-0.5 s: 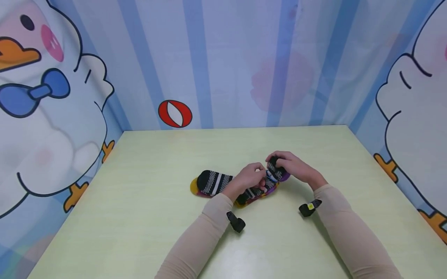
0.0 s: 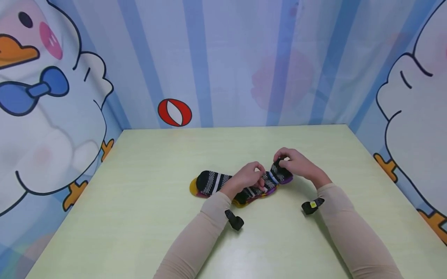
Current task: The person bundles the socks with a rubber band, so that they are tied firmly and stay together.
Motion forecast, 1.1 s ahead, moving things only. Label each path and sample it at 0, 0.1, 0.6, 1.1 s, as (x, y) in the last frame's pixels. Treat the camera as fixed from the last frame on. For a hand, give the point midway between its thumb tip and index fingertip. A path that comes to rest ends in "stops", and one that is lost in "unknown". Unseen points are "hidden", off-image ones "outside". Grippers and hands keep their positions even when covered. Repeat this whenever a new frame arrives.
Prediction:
left hand: (261, 170) (263, 172) (267, 177) (259, 171)

